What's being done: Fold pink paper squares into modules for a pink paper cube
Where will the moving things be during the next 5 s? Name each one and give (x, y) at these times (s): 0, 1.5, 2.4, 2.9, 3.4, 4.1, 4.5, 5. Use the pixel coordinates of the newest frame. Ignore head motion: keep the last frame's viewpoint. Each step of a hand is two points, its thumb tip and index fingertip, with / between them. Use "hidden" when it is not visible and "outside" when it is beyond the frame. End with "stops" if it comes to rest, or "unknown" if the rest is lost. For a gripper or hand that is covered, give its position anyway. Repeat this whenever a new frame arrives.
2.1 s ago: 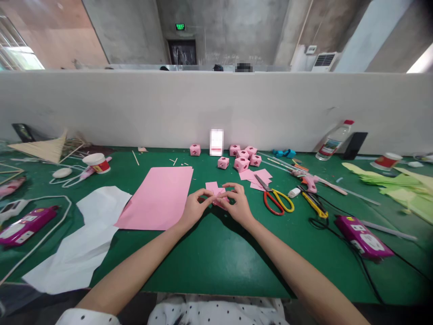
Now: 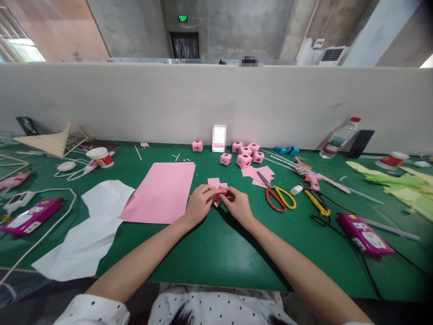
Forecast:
left hand: (214, 195)/(224, 190) (217, 192)/(217, 193) (218, 196)/(221, 194) (217, 193)/(219, 194) (219, 197)/(223, 196) (219, 199)/(224, 197) (212, 189)/(212, 190) (216, 194)/(216, 196)
right hand: (220, 194)/(219, 193) (221, 192)/(219, 191) (219, 196)/(222, 198) (218, 196)/(219, 198) (220, 199)/(219, 198) (219, 201)/(221, 203) (228, 184)/(222, 186) (221, 192)/(220, 190)

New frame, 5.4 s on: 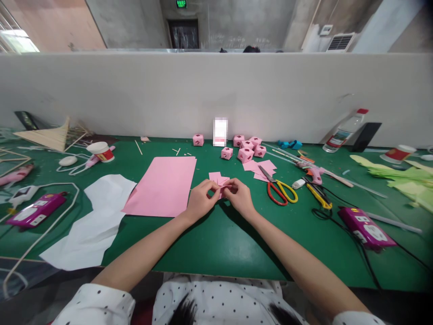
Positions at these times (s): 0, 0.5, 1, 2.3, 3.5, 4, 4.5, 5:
left hand: (218, 190)/(220, 193) (218, 189)/(217, 193) (214, 182)/(214, 184) (215, 184)/(213, 185) (220, 188)/(220, 193) (215, 183)/(214, 186) (217, 189)/(218, 190) (210, 185)/(210, 188)
right hand: (225, 190)/(224, 186) (225, 188)/(223, 187) (221, 189)/(215, 182) (219, 190)/(220, 194) (224, 187)/(224, 190) (228, 184)/(227, 184) (222, 191)/(223, 194) (228, 186)/(231, 192)

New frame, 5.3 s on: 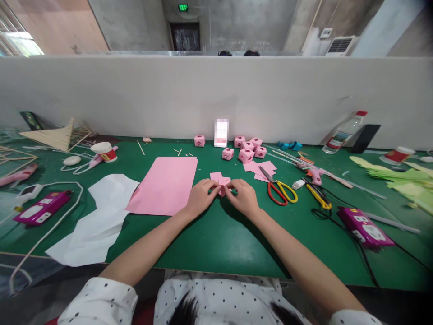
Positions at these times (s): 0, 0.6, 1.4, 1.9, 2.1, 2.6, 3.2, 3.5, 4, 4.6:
folded pink paper module: (223, 190) (222, 187) (221, 187) (223, 186) (223, 189) (220, 187) (223, 189) (223, 187) (222, 189) (240, 181)
right hand: (226, 187)/(227, 191) (232, 186)/(232, 187) (229, 185)/(231, 191) (224, 189)/(224, 183) (223, 189)/(224, 189) (234, 184)/(233, 186) (228, 187)/(228, 189) (226, 188)/(227, 190) (227, 188)/(228, 191) (245, 177)/(246, 176)

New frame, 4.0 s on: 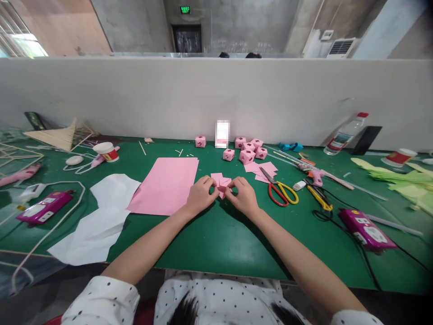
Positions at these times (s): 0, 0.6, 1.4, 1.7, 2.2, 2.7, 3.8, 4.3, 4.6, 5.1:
folded pink paper module: (223, 190) (241, 181) hidden hidden hidden hidden (243, 179) stops
left hand: (216, 188)/(216, 189) (218, 188)/(219, 184) (219, 188)/(221, 184) (219, 185)/(217, 178) (220, 185)/(219, 181) (220, 186)/(218, 182) (218, 181)/(217, 177) (217, 182)/(219, 175) (220, 184)/(222, 178) (225, 190)/(224, 188)
right hand: (228, 188)/(229, 192) (246, 177)/(246, 177) (226, 189)/(229, 175) (223, 189)/(225, 177) (225, 190)/(224, 182) (228, 188)/(225, 180) (224, 188)/(222, 184) (226, 184)/(225, 180) (229, 180)/(229, 186) (229, 182)/(229, 187)

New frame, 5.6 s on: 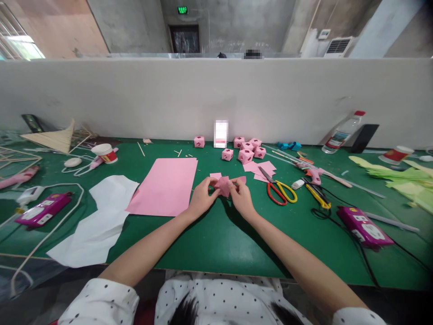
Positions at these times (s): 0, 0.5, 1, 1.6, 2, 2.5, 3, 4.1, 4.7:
right hand: (228, 181)/(228, 186) (228, 181)/(228, 184) (229, 180)/(230, 183) (227, 182)/(229, 185) (229, 181)/(229, 184) (227, 184)/(225, 182) (223, 186)/(222, 180) stops

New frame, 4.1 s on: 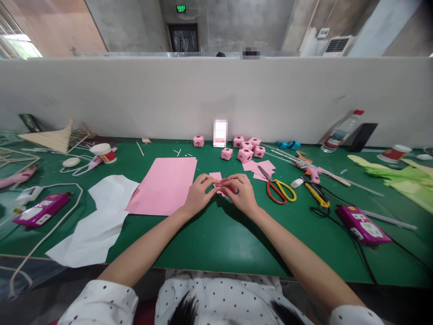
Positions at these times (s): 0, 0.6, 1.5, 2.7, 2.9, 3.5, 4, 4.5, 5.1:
right hand: (222, 186)/(222, 185) (221, 188)/(220, 188) (226, 185)/(228, 173) (222, 186)/(220, 186) (222, 185)/(221, 185) (223, 187)/(219, 186) (221, 187)/(221, 180) (222, 185)/(220, 188) (221, 188)/(219, 187)

